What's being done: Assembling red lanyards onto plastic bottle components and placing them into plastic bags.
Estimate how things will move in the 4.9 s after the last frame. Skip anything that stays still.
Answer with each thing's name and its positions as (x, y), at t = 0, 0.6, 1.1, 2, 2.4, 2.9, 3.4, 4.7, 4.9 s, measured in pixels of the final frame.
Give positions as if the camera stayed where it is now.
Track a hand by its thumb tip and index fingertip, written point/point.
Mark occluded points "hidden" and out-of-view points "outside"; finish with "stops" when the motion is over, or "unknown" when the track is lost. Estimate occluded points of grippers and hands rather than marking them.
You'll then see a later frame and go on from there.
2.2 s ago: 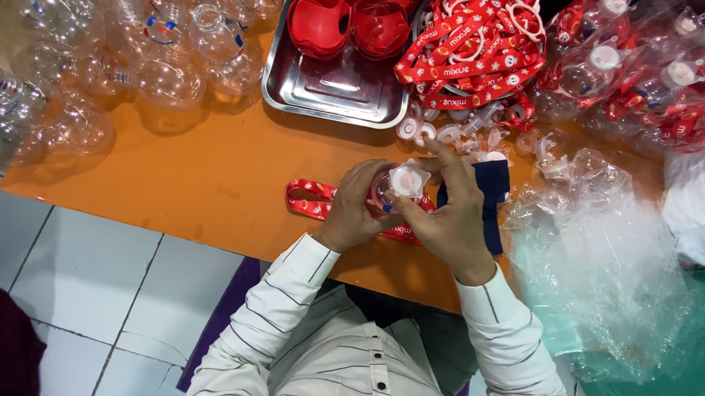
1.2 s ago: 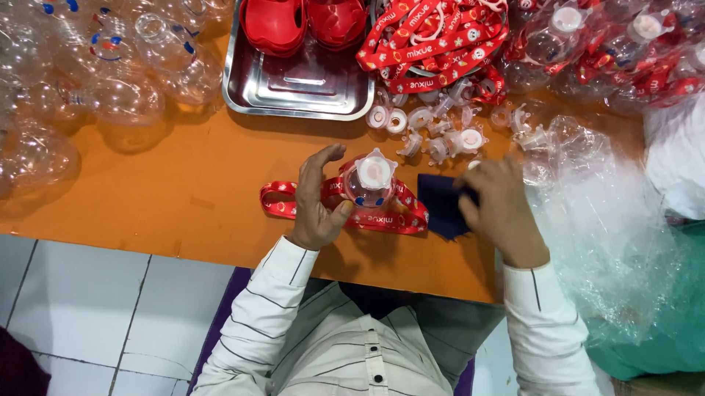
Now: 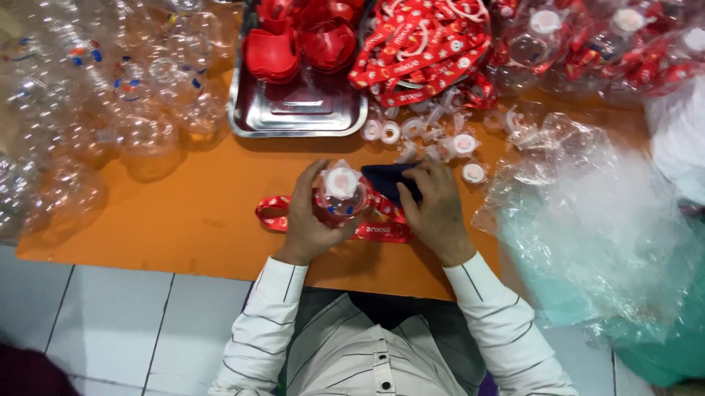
clear bottle with red base and red lanyard: (340, 195) (374, 188) stops
navy blue cloth: (390, 180) (421, 172) stops
clear plastic bag: hidden hidden (585, 245) (461, 257) (500, 255) (472, 248) (461, 214) (395, 226) (383, 225)
left hand: (360, 217)/(324, 163) (375, 219)/(335, 169) (365, 254)/(354, 224) (407, 272)/(404, 244) (444, 292)/(442, 267) (412, 284)/(421, 271) (419, 301)/(423, 253) (311, 194)/(312, 195) (290, 191)/(290, 192)
right hand: (399, 183)/(405, 176) (431, 234)/(432, 229) (572, 231)/(610, 218) (492, 307)/(490, 293) (477, 318)/(489, 299) (507, 230)/(496, 208) (497, 209)/(496, 180) (424, 244)/(436, 232) (438, 233)/(432, 231)

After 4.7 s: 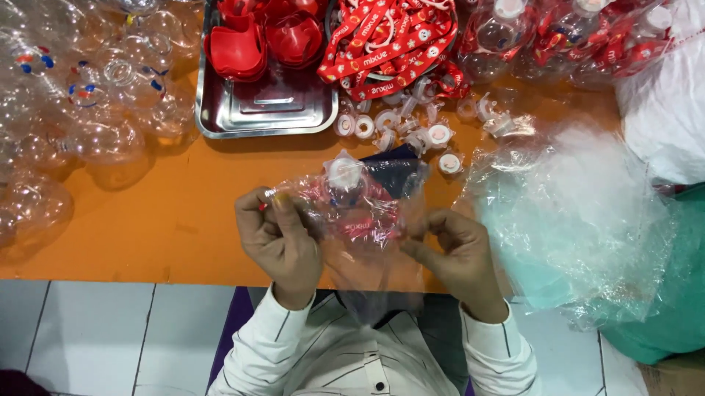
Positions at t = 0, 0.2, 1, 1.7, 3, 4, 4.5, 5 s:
clear bottle with red base and red lanyard: (346, 187) (346, 187) (346, 187) (346, 187) (341, 205) (359, 231) (414, 261) (380, 267)
clear plastic bag: (358, 231) (347, 230) (350, 221) (280, 207) (238, 139) (267, 154) (267, 154) (271, 136)
left hand: (274, 202)/(276, 202) (253, 199)/(255, 199) (288, 208)/(266, 184) (222, 210)/(194, 192) (195, 152)/(184, 157) (355, 263)/(328, 177) (356, 240)/(337, 181) (323, 165)/(321, 139)
right hand: (394, 246)/(407, 233) (408, 234)/(402, 232) (429, 220)/(430, 185) (391, 267)/(396, 217) (325, 241)/(345, 185) (420, 242)/(424, 194) (404, 294)/(390, 217) (381, 281)/(357, 244)

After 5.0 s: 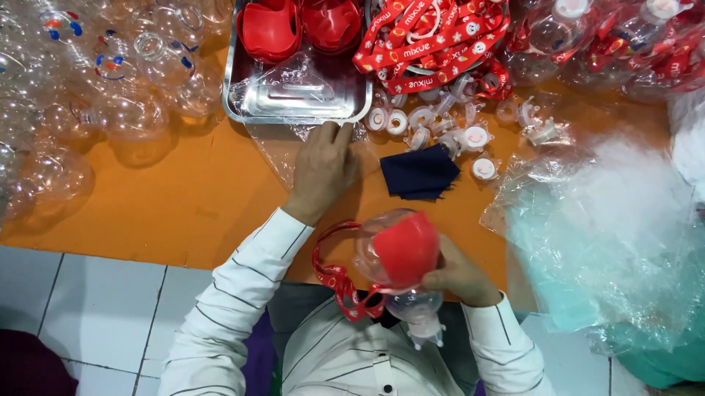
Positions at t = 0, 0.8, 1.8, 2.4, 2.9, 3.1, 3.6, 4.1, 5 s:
clear bottle with red base and red lanyard: (404, 270) (391, 221) (385, 218) (383, 224) (382, 213) (380, 210) (377, 196) (366, 195) (385, 205)
clear plastic bag: (300, 121) (297, 88) (300, 105) (324, 129) (328, 139) (326, 136) (346, 119) (342, 142) (397, 176)
left hand: (349, 156)/(350, 128) (360, 117)/(357, 103) (354, 177)/(344, 152) (343, 188)/(337, 187) (335, 181)/(357, 171) (348, 193)/(367, 182) (372, 230)/(385, 231) (378, 240)/(337, 148) (396, 253)/(370, 169)
right hand: (410, 286)/(384, 244) (398, 219)/(378, 209) (395, 224)/(374, 203) (392, 244)/(375, 182) (389, 222)/(379, 178) (386, 222)/(378, 183) (379, 211)/(390, 161) (379, 229)/(394, 160) (393, 252)/(395, 181)

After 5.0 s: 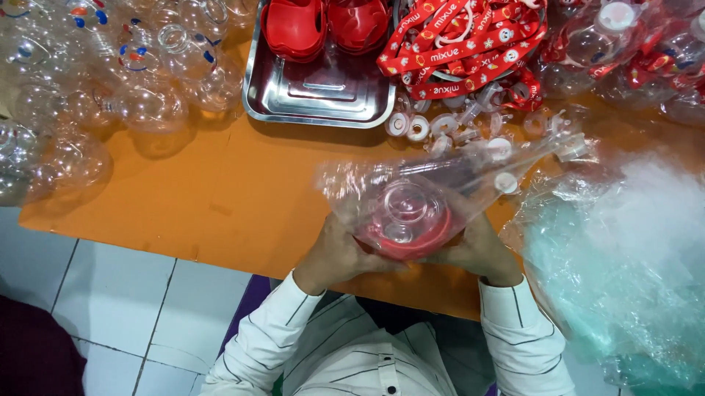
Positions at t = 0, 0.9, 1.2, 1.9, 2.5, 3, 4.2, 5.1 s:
clear bottle with red base and red lanyard: (403, 220) (385, 222) (391, 223) (407, 223) (405, 227) (397, 231) (404, 254) (402, 249)
clear plastic bag: (419, 192) (364, 204) (386, 206) (407, 215) (399, 230) (395, 233) (419, 270) (410, 244)
left hand: (410, 269)/(389, 179) (390, 286)/(361, 164) (397, 282)/(384, 188) (401, 277)/(400, 222) (408, 239)/(403, 187) (373, 217)/(381, 163) (384, 215)/(393, 218) (343, 252)/(345, 189)
right hand: (406, 267)/(414, 193) (416, 267)/(425, 180) (407, 252)/(419, 237) (451, 221)/(437, 219) (445, 208)/(439, 200) (430, 229)/(429, 217) (443, 297)/(437, 289) (472, 242)/(459, 201)

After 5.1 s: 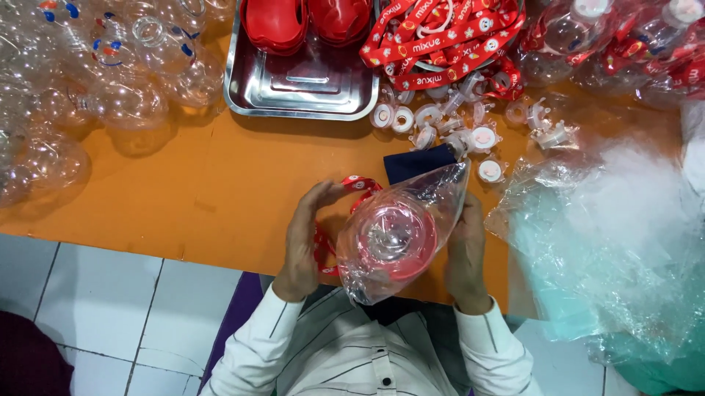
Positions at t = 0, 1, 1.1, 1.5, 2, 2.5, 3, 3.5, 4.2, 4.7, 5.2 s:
clear bottle with red base and red lanyard: (391, 239) (394, 238) (391, 238) (390, 244) (371, 197) (370, 206) (372, 185) (361, 195) (354, 204) (361, 199) (370, 218)
clear plastic bag: (399, 233) (400, 238) (397, 238) (393, 239) (374, 202) (373, 209) (372, 177) (359, 195) (359, 195) (365, 185) (373, 209)
left hand: (332, 242)/(333, 181) (389, 318)/(358, 190) (407, 300)/(358, 195) (385, 276)/(389, 209) (372, 227)/(387, 207) (326, 239)/(378, 236) (283, 223)/(280, 137) (176, 184)/(205, 96) (203, 174)/(281, 73) (323, 215)/(281, 104) (337, 208)/(349, 163)
right hand: (459, 230)/(446, 190) (405, 252)/(458, 208) (395, 239)/(447, 199) (386, 242)/(437, 214) (398, 321)/(438, 205) (418, 237)/(420, 211) (482, 181)/(492, 142) (493, 191)/(498, 144) (362, 211)/(381, 131) (399, 168)/(385, 150) (365, 224)/(372, 182)

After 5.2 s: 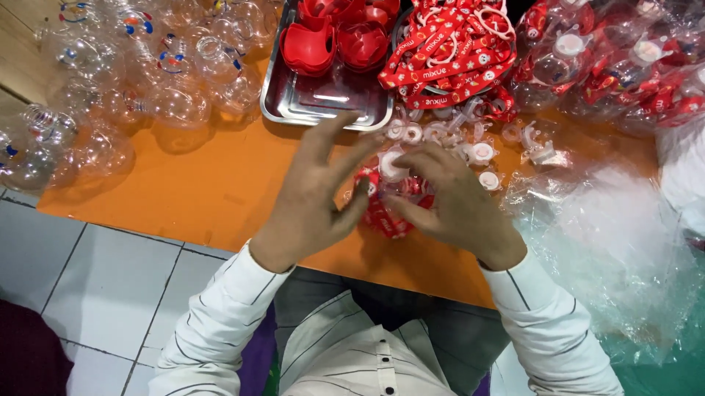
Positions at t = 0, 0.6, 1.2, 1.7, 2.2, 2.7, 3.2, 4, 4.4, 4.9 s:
clear bottle with red base and red lanyard: (391, 189) (396, 195) (388, 205) (386, 210) (382, 206) (399, 195) (398, 188) (390, 184) (397, 177) (402, 171)
clear plastic bag: (391, 189) (396, 195) (389, 207) (388, 211) (385, 196) (411, 181) (415, 163) (410, 156) stops
left hand: (365, 180)/(381, 136) (394, 185)/(389, 188) (370, 222)/(394, 196) (368, 194)/(357, 195) (355, 164)/(350, 172) (392, 160)/(372, 126) (407, 175)/(387, 136) (343, 195)/(336, 187) (312, 209)/(343, 145) (336, 183)/(367, 118)
right hand: (386, 199)/(392, 164) (397, 203)/(395, 169) (392, 215)/(391, 183) (392, 216)/(389, 183) (382, 213)/(379, 188) (436, 180)/(468, 133) (442, 157)/(470, 122) (447, 214)/(474, 175) (465, 209)/(488, 170) (406, 236)/(408, 193)

